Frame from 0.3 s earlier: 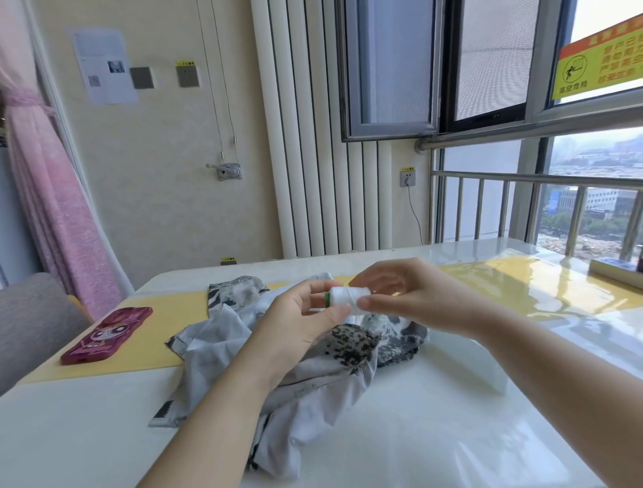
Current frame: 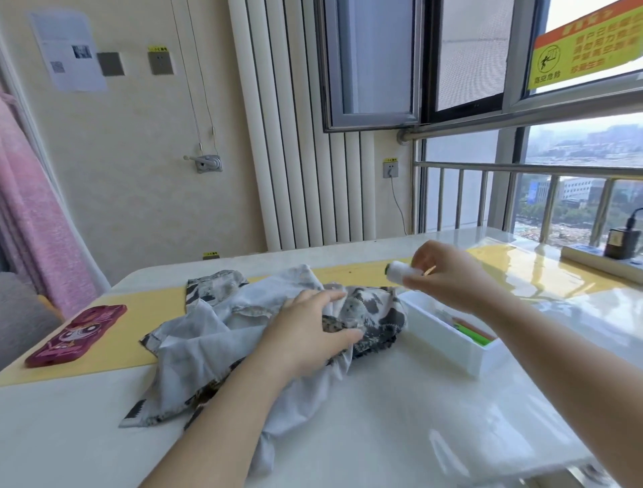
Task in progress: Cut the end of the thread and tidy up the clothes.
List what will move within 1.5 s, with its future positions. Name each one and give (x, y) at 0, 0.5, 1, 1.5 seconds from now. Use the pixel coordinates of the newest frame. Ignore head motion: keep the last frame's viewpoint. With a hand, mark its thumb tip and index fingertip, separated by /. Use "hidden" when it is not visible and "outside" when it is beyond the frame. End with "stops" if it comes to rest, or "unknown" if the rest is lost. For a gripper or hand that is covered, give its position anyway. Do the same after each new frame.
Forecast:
left hand: (360, 329)/(346, 285) (328, 327)/(338, 329) (215, 278)/(227, 277) (108, 345)/(105, 321)
right hand: (401, 273)/(410, 267) (425, 315)/(411, 312) (320, 329)/(302, 302) (292, 327)/(291, 321)

